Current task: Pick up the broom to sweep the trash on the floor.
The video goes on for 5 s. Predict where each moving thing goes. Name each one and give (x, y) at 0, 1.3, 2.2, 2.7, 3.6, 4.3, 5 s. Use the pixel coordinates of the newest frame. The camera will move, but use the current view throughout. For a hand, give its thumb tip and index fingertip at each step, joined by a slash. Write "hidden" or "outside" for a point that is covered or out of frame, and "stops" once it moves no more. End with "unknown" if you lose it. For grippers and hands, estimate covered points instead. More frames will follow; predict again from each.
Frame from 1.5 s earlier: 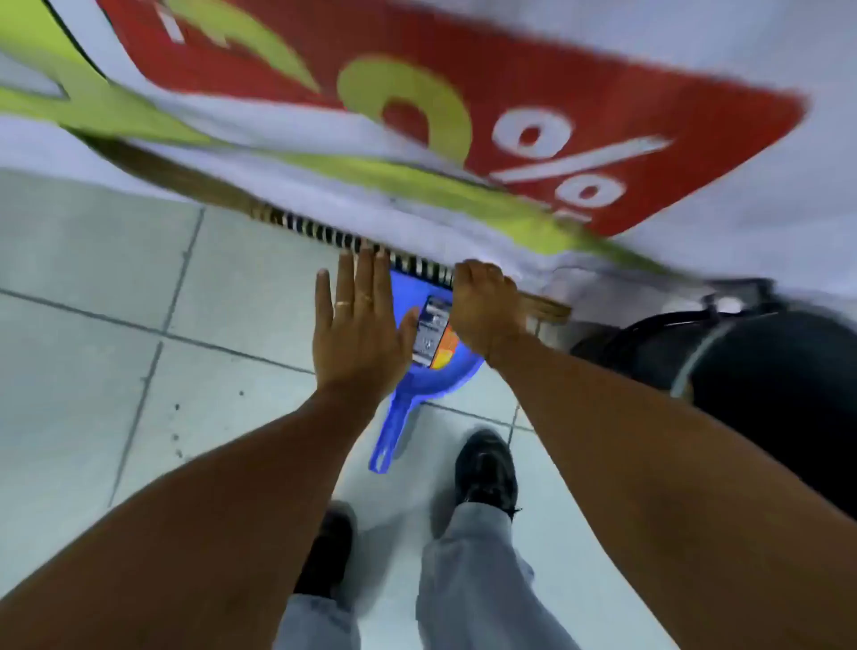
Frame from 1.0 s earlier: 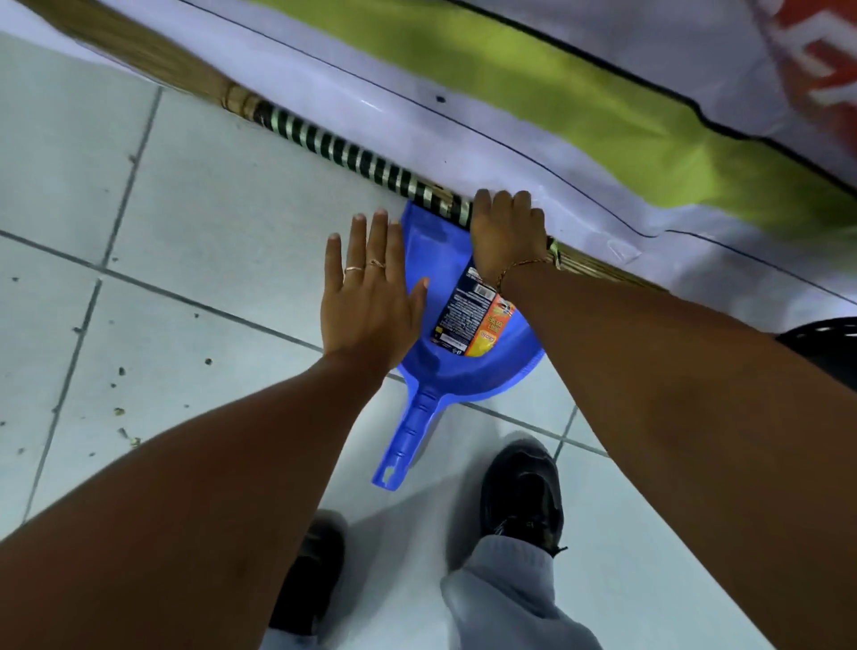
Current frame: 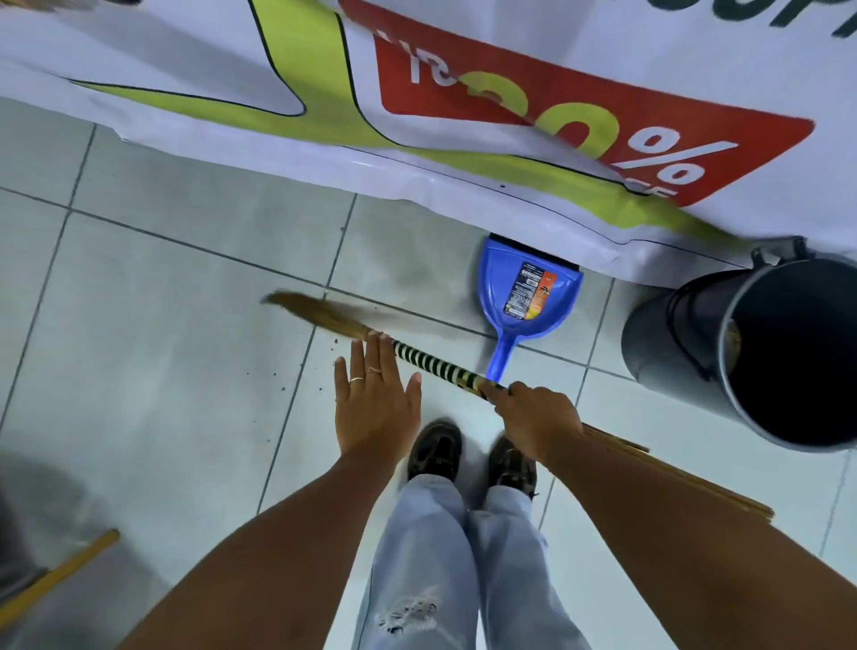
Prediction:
straw broom with striped handle: (439, 367) (471, 461) (405, 633) outside outside outside (365, 424)
left hand: (414, 375)/(377, 346) (369, 505)/(318, 467) (278, 633)/(237, 580) outside/(172, 614) outside/(166, 612) (257, 638)/(212, 600) (287, 559)/(236, 534)
right hand: (509, 407)/(484, 376) (538, 486)/(522, 448) (476, 637)/(474, 598) outside/(415, 625) outside/(362, 628) (455, 643)/(436, 600) (444, 422)/(431, 400)

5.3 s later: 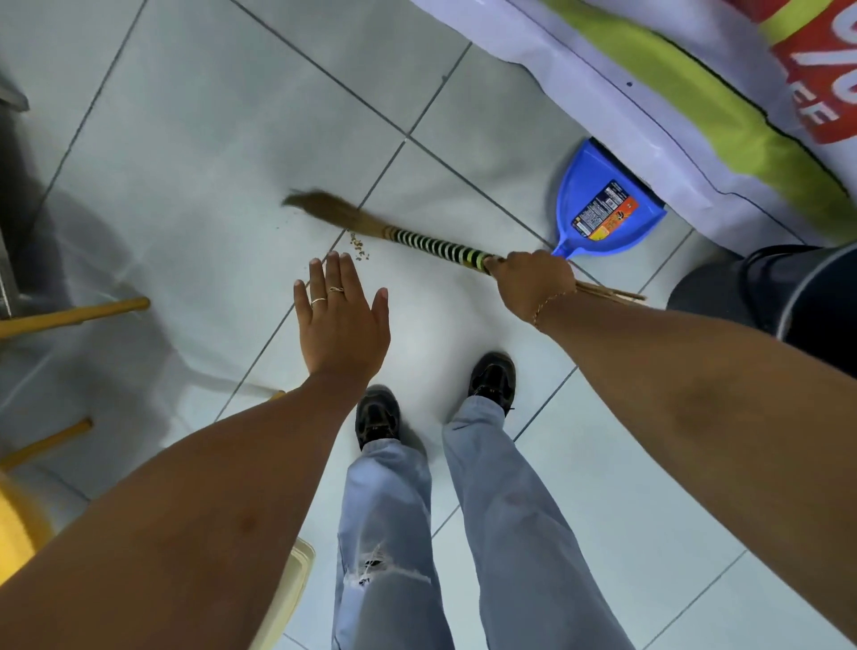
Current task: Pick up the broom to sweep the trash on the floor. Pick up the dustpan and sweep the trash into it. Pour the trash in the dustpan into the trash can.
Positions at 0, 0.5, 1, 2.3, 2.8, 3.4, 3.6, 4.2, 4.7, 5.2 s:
straw broom with striped handle: (439, 248) (508, 302) (578, 219) (452, 291) (407, 351) (400, 288) (383, 323) (369, 329) (501, 268) (665, 373)
blue plastic dustpan: (603, 209) (603, 209) (603, 209) (341, 297) (293, 300) (256, 305) (248, 302) (263, 304) (367, 192) (834, 322)
small pile of brown crumbs: (358, 245) (358, 245) (358, 245) (358, 245) (309, 268) (262, 289) (258, 282) (273, 283) (370, 147) (783, 271)
left hand: (377, 292)/(336, 256) (441, 284)/(407, 245) (507, 286)/(486, 268) (306, 375)/(295, 358) (250, 356)/(243, 323) (225, 377)/(216, 344) (217, 368)/(209, 337) (235, 377)/(226, 355) (313, 310)/(304, 275) (681, 336)/(713, 285)
right hand: (511, 269)/(495, 256) (552, 364)/(540, 337) (596, 297)/(605, 291) (462, 343)/(477, 317) (422, 389)/(429, 372) (422, 322)/(426, 302) (406, 346)/(408, 324) (381, 370)/(393, 345) (505, 335)/(523, 302) (673, 432)/(670, 399)

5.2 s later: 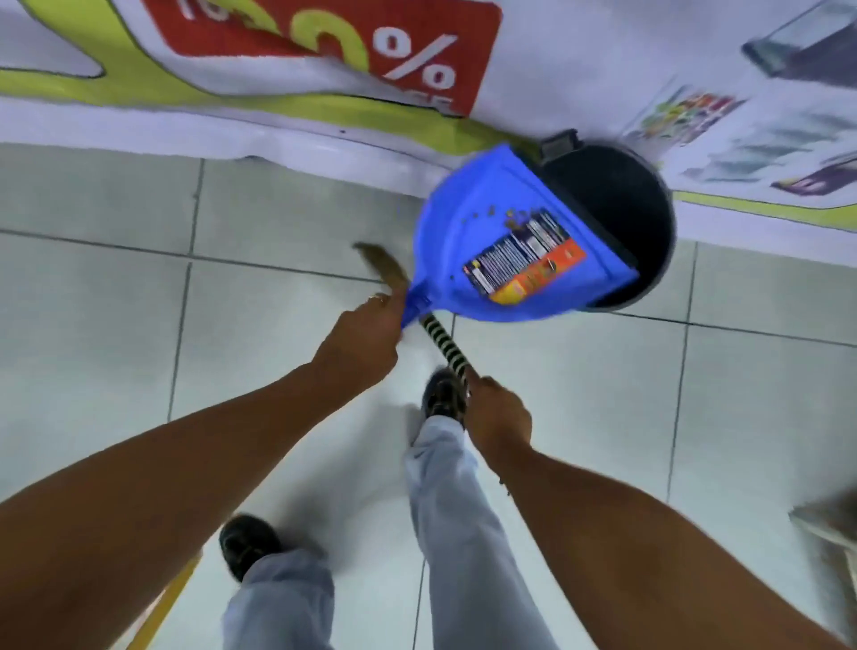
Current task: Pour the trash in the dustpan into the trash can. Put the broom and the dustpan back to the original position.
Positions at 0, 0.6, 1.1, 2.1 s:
straw broom with striped handle: (447, 348) (496, 343) (430, 260) (265, 159)
blue plastic dustpan: (516, 248) (581, 205) (333, 195) (338, 212)
left hand: (397, 325)/(400, 272) (527, 251)/(540, 276) (230, 288)/(232, 255) (341, 276)/(323, 269)
right hand: (476, 393)/(467, 366) (516, 376)/(513, 364) (444, 289)/(454, 270) (395, 185)/(388, 181)

